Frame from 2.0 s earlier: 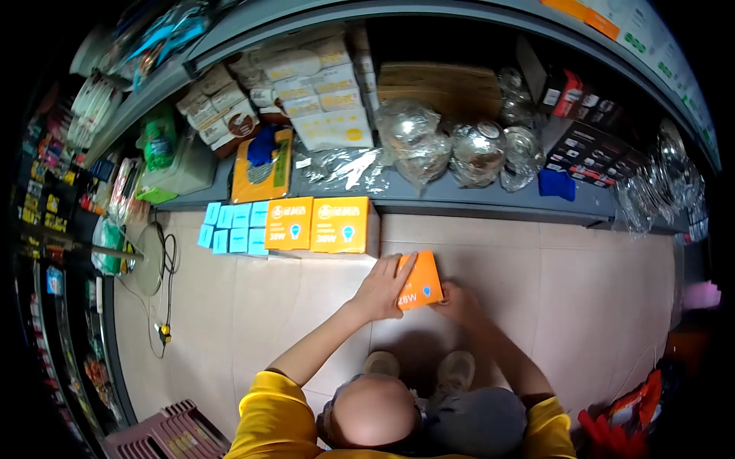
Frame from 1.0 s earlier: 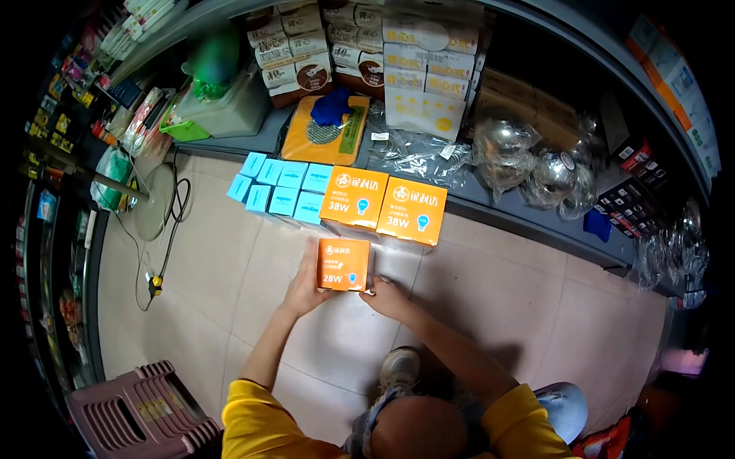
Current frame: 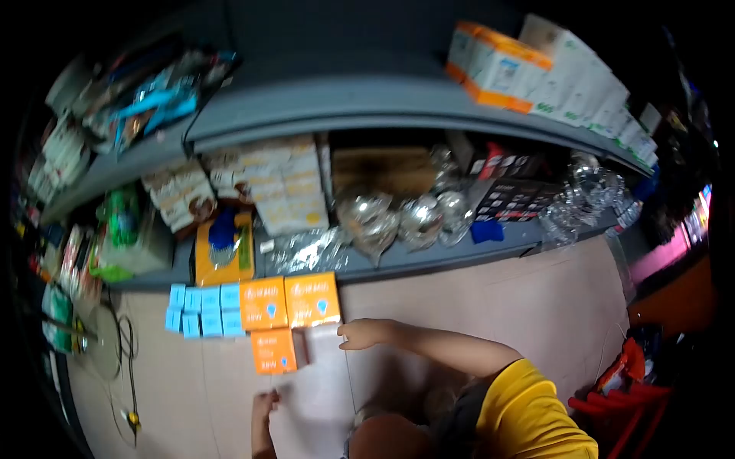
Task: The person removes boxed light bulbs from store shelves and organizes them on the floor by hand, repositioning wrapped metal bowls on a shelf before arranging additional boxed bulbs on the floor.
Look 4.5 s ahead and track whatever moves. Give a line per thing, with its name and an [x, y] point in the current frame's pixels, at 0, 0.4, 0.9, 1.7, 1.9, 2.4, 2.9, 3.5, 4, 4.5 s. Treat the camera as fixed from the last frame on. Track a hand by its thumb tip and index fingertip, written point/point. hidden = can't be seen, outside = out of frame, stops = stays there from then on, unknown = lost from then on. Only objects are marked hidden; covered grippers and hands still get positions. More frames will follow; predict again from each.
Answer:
small orange and white bulb box: [501, 76] [501, 76] [501, 76] [498, 57] [503, 52] [517, 124] [402, 282] [322, 355] [313, 348] [316, 344]
left hand: [273, 390]/[276, 395] [365, 340]/[358, 346] [516, 128]/[500, 94] [522, 64]/[468, 22] [524, 57]/[466, 17] [511, 172]/[477, 103] [403, 310]/[372, 271] [340, 365]/[310, 356] [331, 354]/[304, 353] [331, 358]/[307, 350]
right hand: [342, 348]/[340, 335] [408, 291]/[401, 284] [553, 121]/[547, 99] [515, 93]/[515, 70] [524, 81]/[521, 65] [518, 169]/[512, 125] [411, 307]/[412, 269] [342, 370]/[337, 339] [332, 358]/[321, 350] [325, 358]/[323, 353]

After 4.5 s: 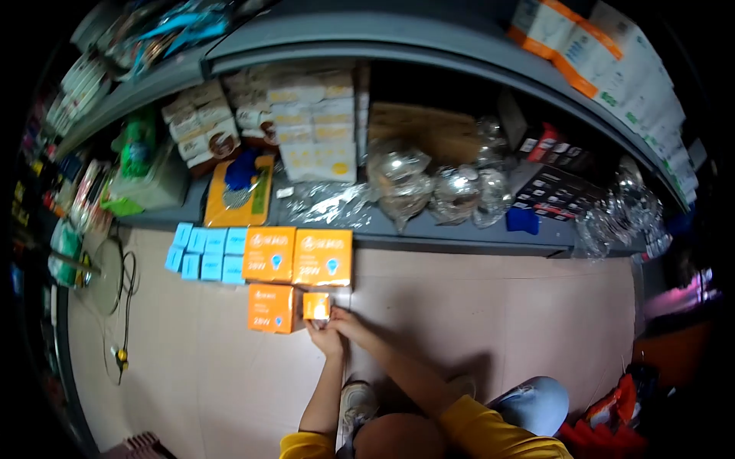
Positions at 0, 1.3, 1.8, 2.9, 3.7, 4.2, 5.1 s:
small orange and white bulb box: [587, 60] [587, 60] [584, 54] [602, 28] [598, 72] [491, 228] [352, 319]
left hand: [331, 325]/[307, 312] [605, 76]/[580, 36] [610, 73]/[584, 47] [629, 67]/[605, 31] [603, 147]/[576, 82] [506, 271]/[466, 228] [374, 332]/[342, 321]
right hand: [324, 324]/[323, 318] [627, 101]/[625, 87] [608, 90]/[610, 75] [633, 85]/[631, 58] [628, 152]/[631, 100] [505, 268]/[521, 220] [376, 325]/[371, 306]

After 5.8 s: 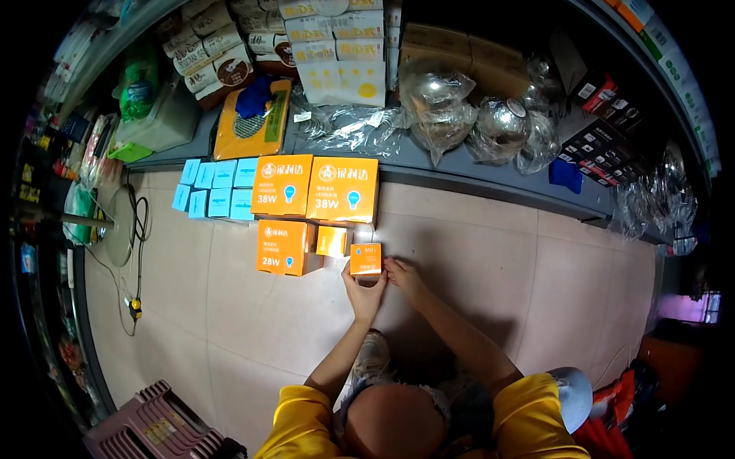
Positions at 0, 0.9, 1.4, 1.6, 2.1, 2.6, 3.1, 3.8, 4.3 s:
small orange and white bulb box: [366, 260] [361, 266] [355, 245] [354, 243] [355, 243] [361, 247] stops
left hand: [385, 271]/[356, 264] [379, 278]/[354, 272] [374, 260]/[336, 253] [374, 258]/[337, 251] [370, 258]/[333, 249] [381, 296]/[366, 281] [422, 283]/[423, 266] [652, 228]/[644, 216] unknown
right hand: [387, 258]/[382, 262] [380, 266]/[374, 267] [372, 253]/[367, 253] [370, 250]/[366, 249] [367, 252]/[367, 249] [392, 266]/[392, 264] [407, 248]/[403, 256] [671, 210]/[671, 173] unknown

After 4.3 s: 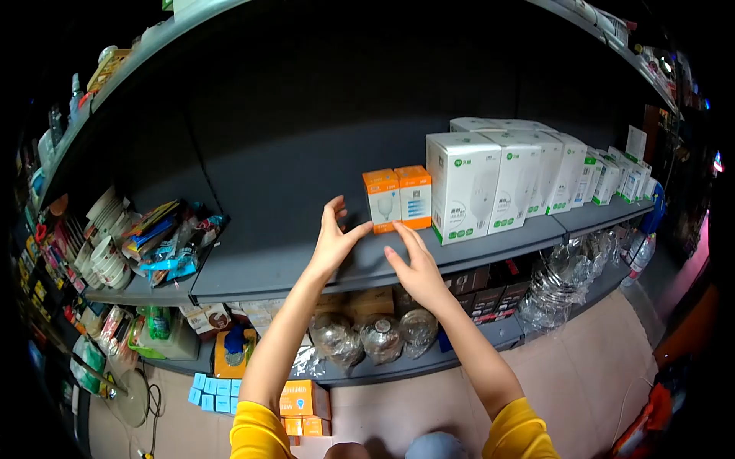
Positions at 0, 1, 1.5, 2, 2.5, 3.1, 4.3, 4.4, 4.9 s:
small orange and white bulb box: [382, 200] [376, 204] [349, 210] [319, 247] [321, 331] [320, 389] [306, 451] stops
left hand: [371, 226]/[343, 198] [386, 210]/[358, 199] [356, 219]/[326, 202] [321, 274]/[294, 242] [329, 367]/[294, 324] [332, 409]/[301, 384] outside/[297, 447] stops
right hand: [391, 252]/[398, 222] [389, 227]/[402, 202] [367, 232]/[372, 208] [342, 277]/[347, 241] [343, 371]/[347, 340] [336, 411]/[338, 386] outside/[316, 447] stops

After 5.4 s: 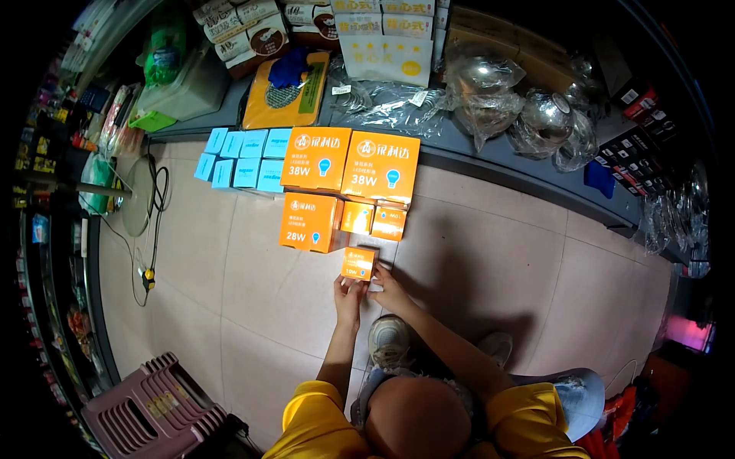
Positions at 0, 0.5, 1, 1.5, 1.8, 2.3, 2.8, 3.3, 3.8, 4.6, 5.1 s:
small orange and white bulb box: [358, 265] [357, 250] [350, 247] stops
left hand: [361, 284]/[346, 273] [356, 268]/[345, 257] [352, 263]/[342, 254] [349, 266]/[336, 258] [362, 280]/[371, 284] [536, 150]/[539, 141] unknown
right hand: [365, 294]/[374, 261] [364, 280]/[370, 249] [360, 274]/[362, 244] [367, 274]/[370, 254] [387, 262]/[389, 268] [546, 130]/[517, 131] unknown

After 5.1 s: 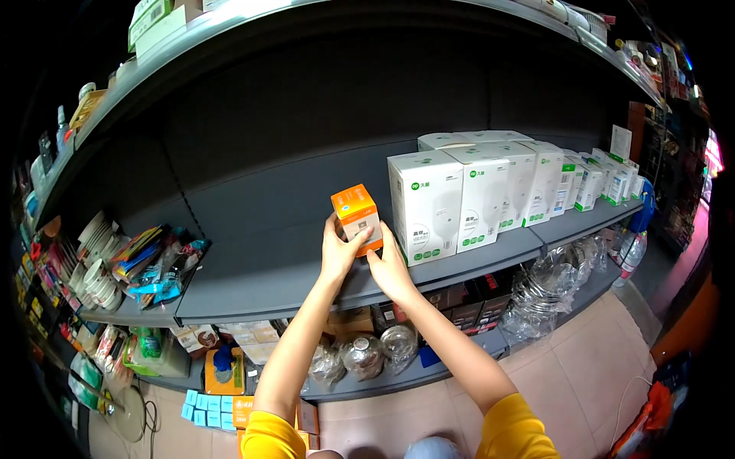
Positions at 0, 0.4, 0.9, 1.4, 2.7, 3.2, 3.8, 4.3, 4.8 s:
small orange and white bulb box: [358, 219] [338, 216] [303, 271] [301, 363] [323, 457] outside outside outside [305, 458]
left hand: [370, 230]/[340, 213] [347, 228]/[323, 211] [320, 296]/[287, 263] [316, 387]/[285, 356] outside/[305, 450] outside/[296, 458] outside outside outside
right hand: [368, 250]/[384, 222] [348, 252]/[367, 219] [324, 319]/[336, 283] [332, 374]/[329, 370] [336, 457]/[336, 455] outside outside outside outside

